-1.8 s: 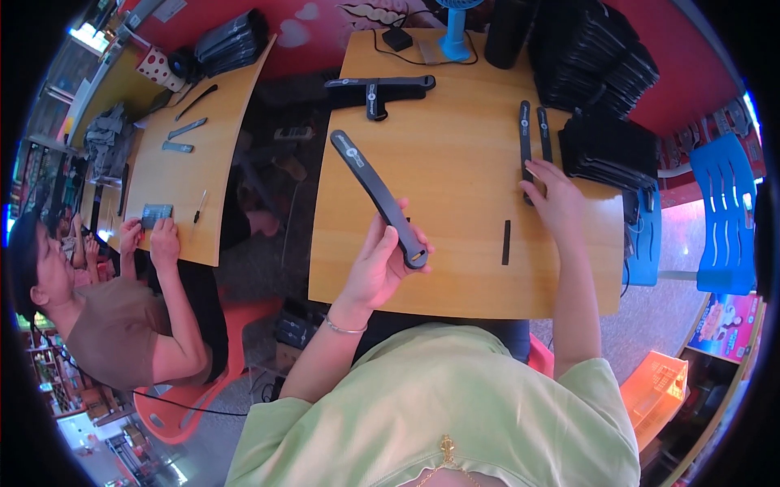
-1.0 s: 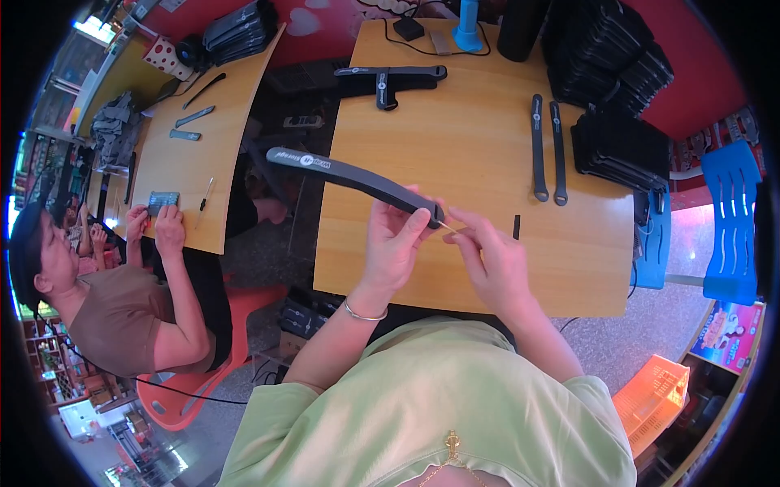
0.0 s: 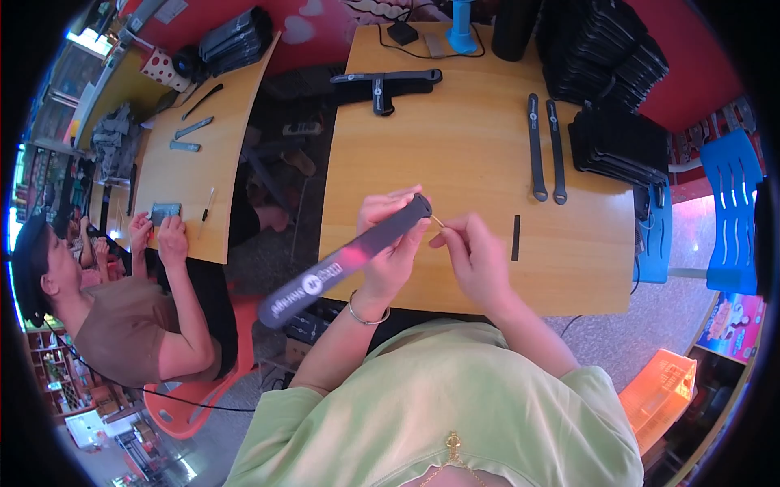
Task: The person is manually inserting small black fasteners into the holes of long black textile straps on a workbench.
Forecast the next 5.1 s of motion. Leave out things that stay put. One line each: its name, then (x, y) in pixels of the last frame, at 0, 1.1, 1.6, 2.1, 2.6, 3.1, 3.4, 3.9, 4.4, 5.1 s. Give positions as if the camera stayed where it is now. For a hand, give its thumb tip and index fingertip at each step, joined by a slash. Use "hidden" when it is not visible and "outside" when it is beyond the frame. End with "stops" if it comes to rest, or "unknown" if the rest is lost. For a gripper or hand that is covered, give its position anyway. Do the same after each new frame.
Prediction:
bundle of black straps: (351, 257) (337, 224) (351, 250) (342, 162) (356, 151) (374, 161) (399, 172) (454, 186) (443, 188) (426, 224)
black strap with white logo: hidden hidden hidden hidden hidden hidden hidden (467, 200) (441, 225) (590, 126)
thin wooden pick: (439, 223) (430, 210) (436, 216) (433, 207) (441, 209) (449, 211) (453, 213) (456, 220) (458, 227) (601, 184)
left hand: (432, 217)/(411, 200) (419, 206)/(397, 184) (421, 208)/(398, 194) (411, 193)/(396, 172) (428, 204)/(405, 159) (424, 212)/(418, 176) (435, 217)/(430, 182) (447, 249)/(459, 221) (437, 223)/(448, 210) (384, 266)/(403, 272)
right hand: (451, 225)/(448, 223) (440, 211)/(435, 209) (434, 217)/(431, 199) (434, 212)/(430, 192) (441, 208)/(433, 198) (443, 209)/(436, 198) (440, 234)/(443, 206) (481, 177)/(487, 181) (452, 230)/(450, 215) (645, 106)/(631, 94)

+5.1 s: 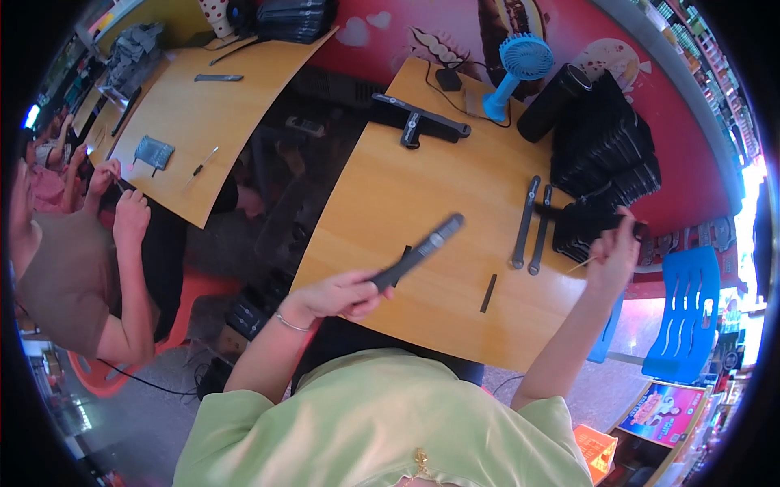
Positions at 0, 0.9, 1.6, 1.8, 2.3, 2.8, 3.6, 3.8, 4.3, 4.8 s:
bundle of black straps: (413, 256) (383, 221) (386, 219) (389, 218) (416, 213) (415, 208) (409, 212) stops
black strap with white logo: (585, 218) (480, 207) (504, 204) stops
thin wooden pick: (579, 265) hidden hidden hidden (566, 286) stops
left hand: (376, 282)/(390, 293) (367, 238)/(389, 253) (373, 241)/(396, 245) (378, 236)/(400, 241) (402, 223)/(416, 226) (397, 212)/(396, 202) outside outside outside outside
right hand: (635, 215)/(627, 203) (504, 237)/(498, 219) (510, 228)/(516, 212) (544, 255)/(540, 244) (554, 266)/(555, 256) (552, 275)/(549, 271) (544, 274)/(537, 286) stops

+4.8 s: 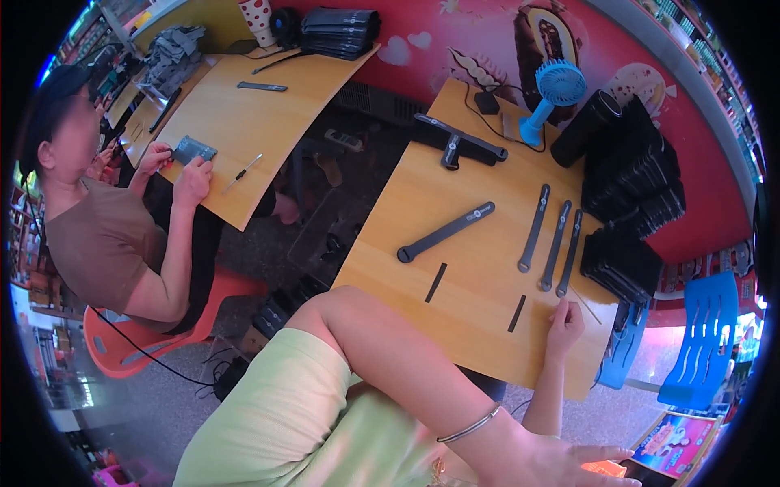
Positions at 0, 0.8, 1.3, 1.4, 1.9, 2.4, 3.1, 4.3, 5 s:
bundle of black straps: (446, 231) (446, 231) (446, 231) (446, 231) (446, 231) (446, 231) (446, 228) (415, 204) (392, 212)
left hand: outside outside outside outside outside outside (427, 243)/(418, 231) (447, 245)/(455, 226) (450, 252)/(450, 227)
right hand: (568, 296)/(561, 308) (569, 295)/(562, 308) (567, 296)/(561, 307) (566, 295)/(560, 306) (566, 294)/(560, 306) (551, 283)/(556, 291) (586, 314)/(590, 302) (562, 311)/(561, 297) (481, 291)/(475, 264)

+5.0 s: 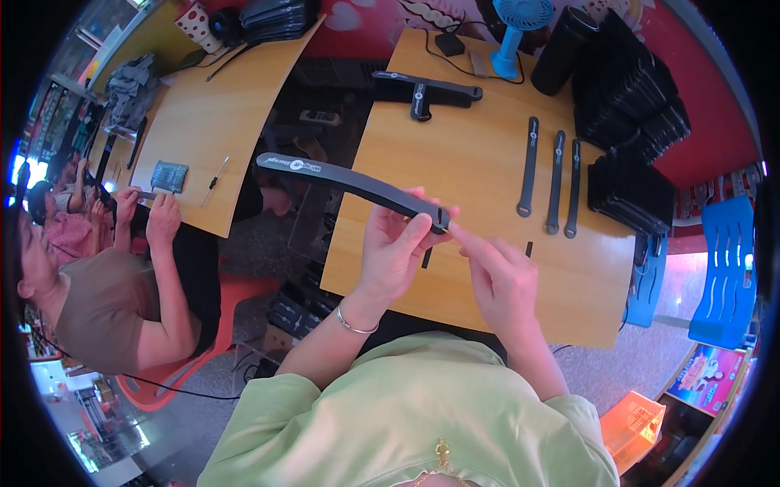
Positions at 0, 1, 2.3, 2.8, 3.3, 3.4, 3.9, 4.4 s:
bundle of black straps: (357, 184) (353, 170) (343, 177) (367, 146) (392, 148) (401, 150) (395, 153) (418, 150)
thin wooden pick: hidden hidden (451, 218) (458, 216) (464, 214) (465, 214) (459, 222) (470, 213)
left hand: (429, 215)/(423, 186) (429, 207)/(420, 179) (436, 211)/(416, 174) (442, 211)/(424, 170) (438, 216)/(431, 177) (441, 220)/(437, 181) (437, 221)/(438, 192) (438, 236)/(439, 224)
right hand: (476, 251)/(460, 224) (470, 236)/(457, 213) (449, 221)/(447, 200) (454, 206)/(450, 195) (457, 225)/(461, 199) (448, 226)/(455, 200) (441, 218)/(440, 213) (458, 217)/(460, 211)

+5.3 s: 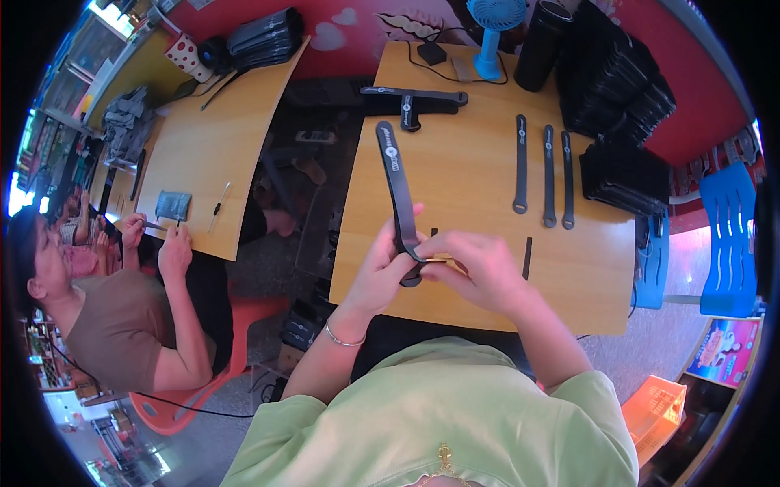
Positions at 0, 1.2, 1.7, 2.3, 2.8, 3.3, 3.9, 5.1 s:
bundle of black straps: (401, 203) (421, 248) (429, 249) (374, 212) (374, 207) (380, 207) (374, 202) (381, 203)
black strap with white logo: (414, 254) (509, 149) (548, 144) (528, 103) (494, 151) (494, 151) (504, 160) (511, 164)
thin wooden pick: (439, 259) (563, 166) (586, 158) hidden hidden (521, 180) hidden (515, 202)
left hand: (422, 247)/(420, 203) (388, 294)/(414, 281) (388, 296)/(413, 282) (348, 244)/(385, 247) (342, 240)/(386, 242) (347, 233)/(393, 239) (363, 225)/(393, 226) (377, 219)/(401, 215)
right hand: (434, 267)/(431, 249) (554, 85)/(552, 89) (607, 77)/(602, 76) (550, 107)/(553, 98) (503, 185)/(507, 168) (525, 183)/(527, 171) (504, 197)/(505, 187) (522, 204)/(522, 191)

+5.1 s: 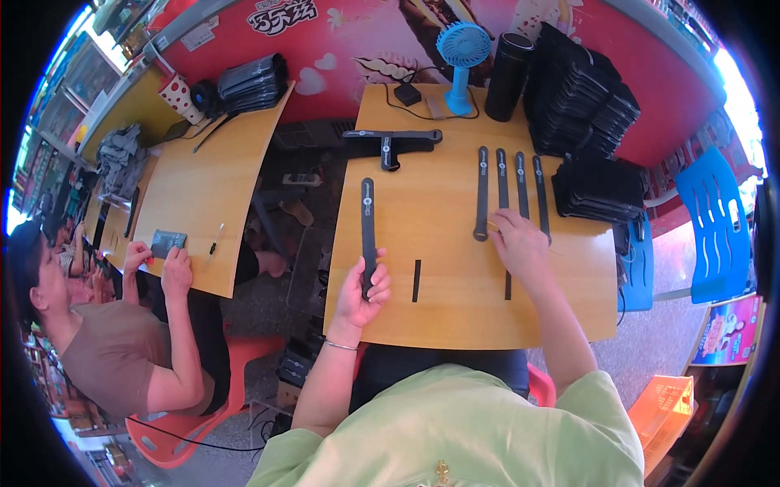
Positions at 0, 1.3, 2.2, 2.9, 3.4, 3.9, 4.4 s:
bundle of black straps: (368, 239) (370, 218) (348, 249) (345, 228) (362, 194) (391, 179) (384, 193)
thin wooden pick: (494, 228) (453, 259) (442, 258) (436, 249) (438, 249) hidden hidden
left hand: (365, 254)/(387, 249) (422, 245)/(405, 208) (434, 252)/(415, 224) (424, 239)/(406, 219) (426, 237)/(413, 232) (428, 251)/(414, 239) (420, 252)/(413, 248)
right hand: (500, 229)/(500, 217) (461, 265)/(459, 242) (451, 263)/(453, 258) (440, 251)/(439, 235) (437, 250)/(436, 239) (441, 249)/(439, 244) (448, 264)/(451, 246)

